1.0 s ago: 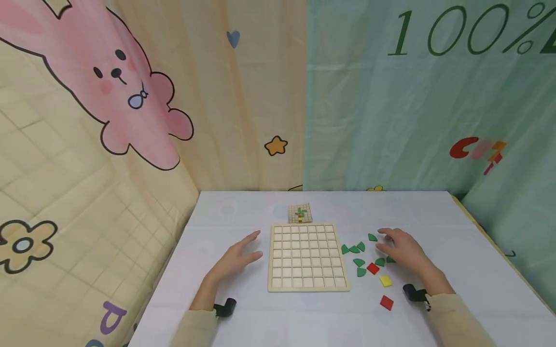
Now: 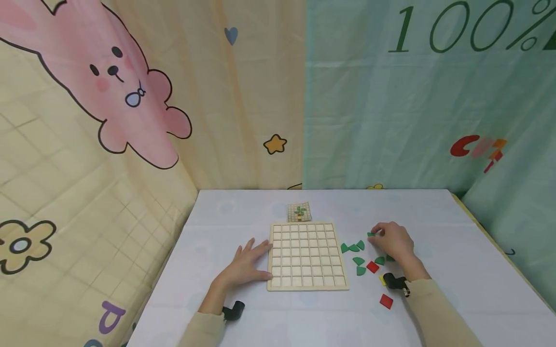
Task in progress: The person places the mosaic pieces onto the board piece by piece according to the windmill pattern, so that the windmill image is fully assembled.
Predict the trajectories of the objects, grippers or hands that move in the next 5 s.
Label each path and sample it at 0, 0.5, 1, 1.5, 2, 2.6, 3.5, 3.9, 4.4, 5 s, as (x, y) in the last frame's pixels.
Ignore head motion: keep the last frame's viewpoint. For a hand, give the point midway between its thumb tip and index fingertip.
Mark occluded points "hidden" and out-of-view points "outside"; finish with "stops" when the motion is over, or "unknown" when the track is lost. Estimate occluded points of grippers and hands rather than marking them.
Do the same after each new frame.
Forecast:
green quarter-circle mosaic piece: (371, 234) (370, 235) (366, 234) (357, 232) (348, 232) (336, 232) (318, 232) (311, 232) (303, 235) (302, 237)
right hand: (370, 238) (369, 238) (366, 234) (357, 231) (347, 231) (335, 231) (317, 231) (311, 231) (302, 234) (300, 236)

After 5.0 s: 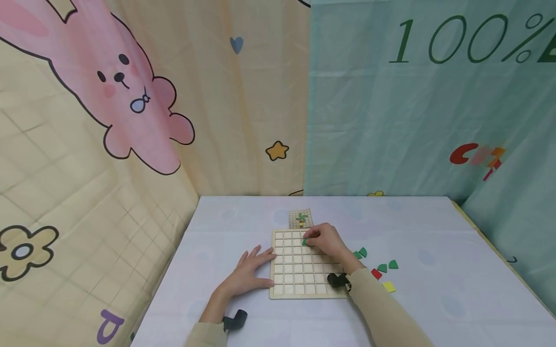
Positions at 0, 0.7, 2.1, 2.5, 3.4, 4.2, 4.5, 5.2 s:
right hand: (303, 242) (308, 238) (341, 244) (344, 252) (346, 256) (346, 253) (347, 251) (345, 247)

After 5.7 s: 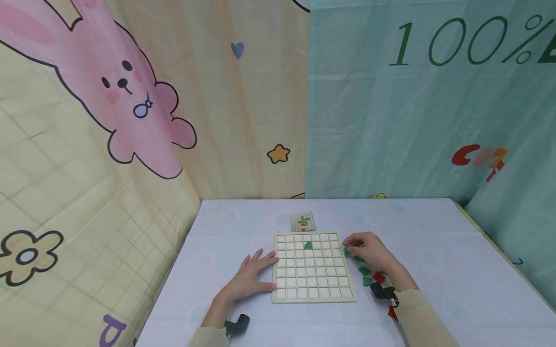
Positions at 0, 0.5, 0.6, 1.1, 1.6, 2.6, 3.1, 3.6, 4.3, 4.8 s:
green quarter-circle mosaic piece: (347, 252) (341, 252) (338, 252) (325, 250) (315, 251) (308, 252) stops
right hand: (345, 248) (337, 248) (335, 248) (321, 247) (312, 249) (305, 250) stops

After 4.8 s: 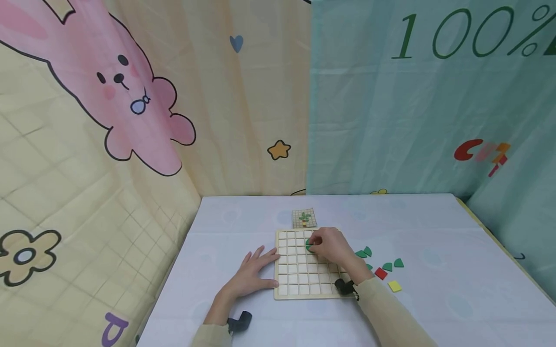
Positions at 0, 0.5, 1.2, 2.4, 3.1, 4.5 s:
right hand: (308, 248) (315, 245) (330, 244) (357, 249) (358, 256) (359, 258)

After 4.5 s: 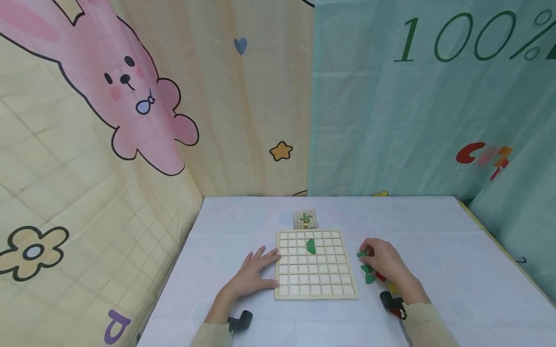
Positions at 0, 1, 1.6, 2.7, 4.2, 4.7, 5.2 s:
green quarter-circle mosaic piece: (361, 254) (360, 254) (361, 254) (358, 249) (346, 244) (339, 245) (332, 245)
right hand: (360, 259) (361, 257) (358, 256) (356, 251) (347, 243) (340, 243) (333, 244)

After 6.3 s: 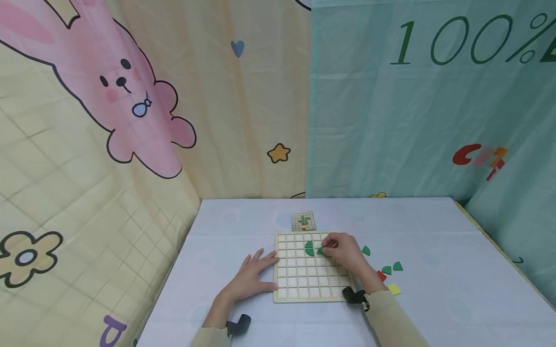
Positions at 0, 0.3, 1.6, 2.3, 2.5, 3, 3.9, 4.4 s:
right hand: (321, 250) (319, 252) (318, 253) (319, 253) (319, 253) (326, 248) (351, 247) (359, 249)

